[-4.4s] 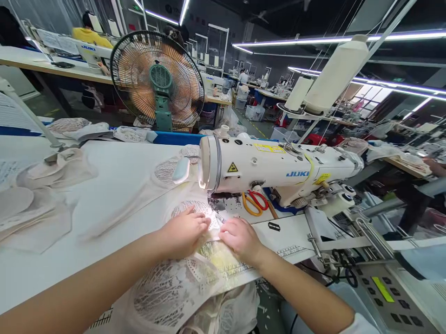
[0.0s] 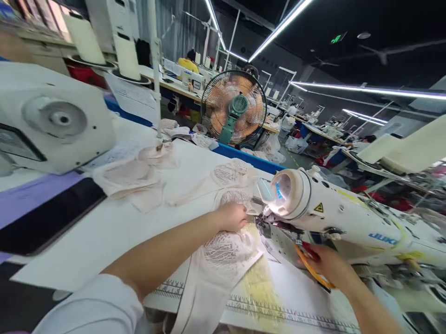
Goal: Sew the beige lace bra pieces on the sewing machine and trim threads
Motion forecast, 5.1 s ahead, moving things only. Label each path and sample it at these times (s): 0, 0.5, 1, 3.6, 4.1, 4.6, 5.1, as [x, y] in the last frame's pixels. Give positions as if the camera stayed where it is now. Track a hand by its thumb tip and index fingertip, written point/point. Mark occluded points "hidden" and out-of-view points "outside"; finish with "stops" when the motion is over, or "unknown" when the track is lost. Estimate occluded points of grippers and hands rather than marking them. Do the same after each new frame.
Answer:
red and orange handled scissors: [304, 252] [317, 323] outside outside outside outside outside
beige lace bra piece: [223, 255] [220, 251] [224, 244] outside outside outside outside
right hand: [300, 256]/[301, 254] outside outside outside outside outside outside

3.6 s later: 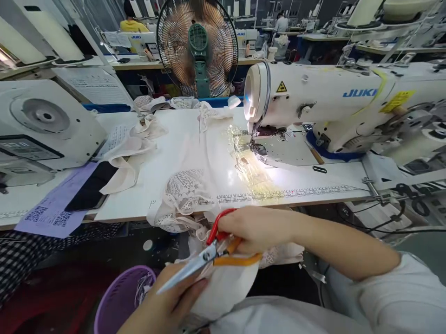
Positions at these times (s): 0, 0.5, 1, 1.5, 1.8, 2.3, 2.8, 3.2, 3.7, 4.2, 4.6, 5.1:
red and orange handled scissors: [213, 251] [210, 267] [199, 229] [192, 224] [184, 230] [184, 232] [220, 229] [216, 250] [211, 250] [213, 250] [247, 244] [296, 251]
beige lace bra piece: [226, 276] [227, 292] [221, 263] [212, 260] [215, 254] [215, 254] [205, 259] [201, 266] [198, 265] [198, 265] [226, 270] [254, 262]
right hand: [233, 252]/[228, 246] [236, 264]/[233, 258] [218, 231]/[219, 224] [213, 221]/[211, 217] [205, 229]/[204, 222] [207, 230]/[204, 223] [219, 257]/[229, 247] [218, 274]/[235, 265] [213, 278]/[229, 263] [215, 275]/[230, 261] [233, 257]/[238, 245] [279, 256]/[286, 249]

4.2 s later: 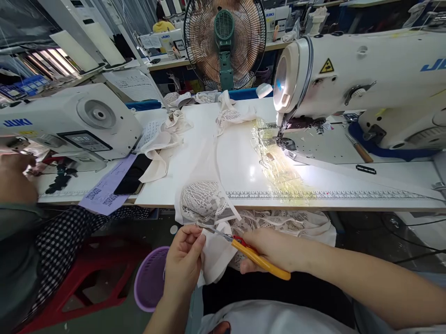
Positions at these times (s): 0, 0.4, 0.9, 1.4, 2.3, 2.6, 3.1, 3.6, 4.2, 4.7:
red and orange handled scissors: [236, 243] [274, 243] [334, 261] outside outside [417, 284] [388, 255] [284, 263] [287, 264] [291, 267]
beige lace bra piece: [220, 254] [252, 266] [287, 265] [302, 272] [308, 280] [295, 270] [297, 263] [269, 269] [253, 267] [245, 271]
left hand: [207, 235]/[198, 233] [244, 249]/[238, 246] [270, 257]/[274, 250] [264, 268]/[269, 270] [270, 274]/[269, 285] [265, 263]/[267, 273] [267, 259]/[268, 266] [263, 261]/[267, 266] [229, 256]/[227, 260] [226, 250]/[226, 248]
right hand: [238, 268]/[253, 256] [259, 254]/[264, 243] [312, 262]/[321, 256] [394, 282]/[418, 290] [389, 284]/[412, 291] [368, 274]/[383, 281] [356, 251]/[369, 255] [281, 277]/[281, 265] [286, 277]/[287, 269] [286, 273]/[296, 275]

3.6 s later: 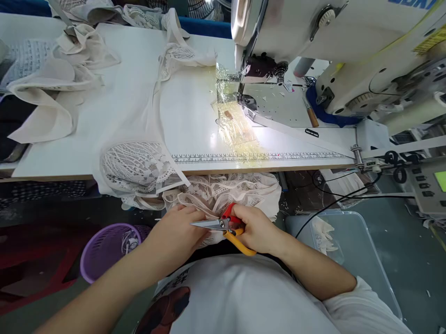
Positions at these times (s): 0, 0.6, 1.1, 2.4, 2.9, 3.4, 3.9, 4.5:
red and orange handled scissors: [228, 225] [231, 226] [233, 228] [234, 210] [244, 194] [239, 211] [236, 212] [253, 205]
beige lace bra piece: [213, 234] [196, 235] [186, 241] [219, 239] [215, 234] [195, 236] [200, 234] [196, 241]
left hand: [207, 227]/[212, 231] [167, 230]/[165, 235] [163, 225]/[166, 223] [215, 217]/[213, 188] [223, 213]/[226, 227] [214, 204]/[208, 217] [215, 203]/[211, 214] [210, 207]/[204, 221]
right hand: [224, 238]/[225, 227] [228, 237]/[230, 230] [229, 233]/[237, 233] [208, 227]/[228, 210] [214, 215]/[234, 200] [242, 241]/[250, 219] [236, 240]/[248, 222] [239, 228]/[254, 219]

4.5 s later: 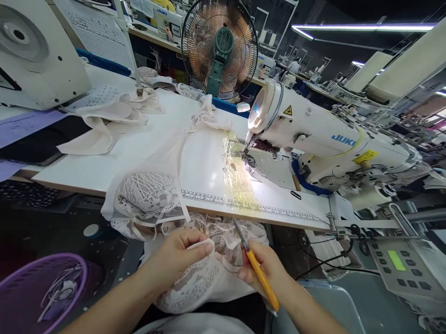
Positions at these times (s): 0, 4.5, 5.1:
red and orange handled scissors: [249, 252] [196, 209] [191, 201]
beige lace bra piece: [194, 280] [219, 263] [219, 263]
beige lace bra piece: [146, 193] [146, 270] [158, 266]
left hand: [215, 246]/[203, 260] [124, 269]/[109, 281] [182, 227]/[176, 230]
right hand: [234, 275]/[248, 269] [202, 215]/[207, 211] [198, 219]/[204, 209]

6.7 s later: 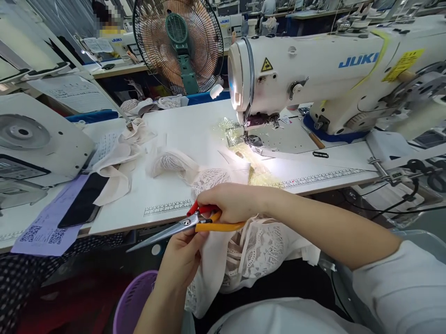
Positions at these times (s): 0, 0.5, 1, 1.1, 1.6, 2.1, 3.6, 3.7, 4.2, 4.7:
red and orange handled scissors: [197, 222] [246, 246] [238, 246] [236, 246] [233, 247] [246, 237] [343, 221] [331, 232] [271, 267] [274, 269]
beige lace bra piece: [208, 274] [204, 272] [207, 275] [207, 275] [205, 277] [216, 278] [257, 272] [259, 271] [236, 292] [232, 288]
left hand: [209, 229]/[209, 227] [206, 233]/[206, 234] [206, 236]/[204, 239] [206, 237]/[204, 242] [204, 237]/[203, 245] [217, 244]/[214, 238] [238, 279]/[240, 285] [242, 277]/[242, 285] [221, 281]/[224, 280] [205, 283]/[207, 282]
right hand: [213, 222]/[214, 216] [249, 280]/[264, 256] [242, 278]/[259, 260] [239, 278]/[256, 261] [231, 277]/[250, 260] [234, 256]/[241, 239] [316, 227]/[325, 223] [303, 236]/[307, 228] [280, 279]/[281, 269] [279, 278]/[282, 269]

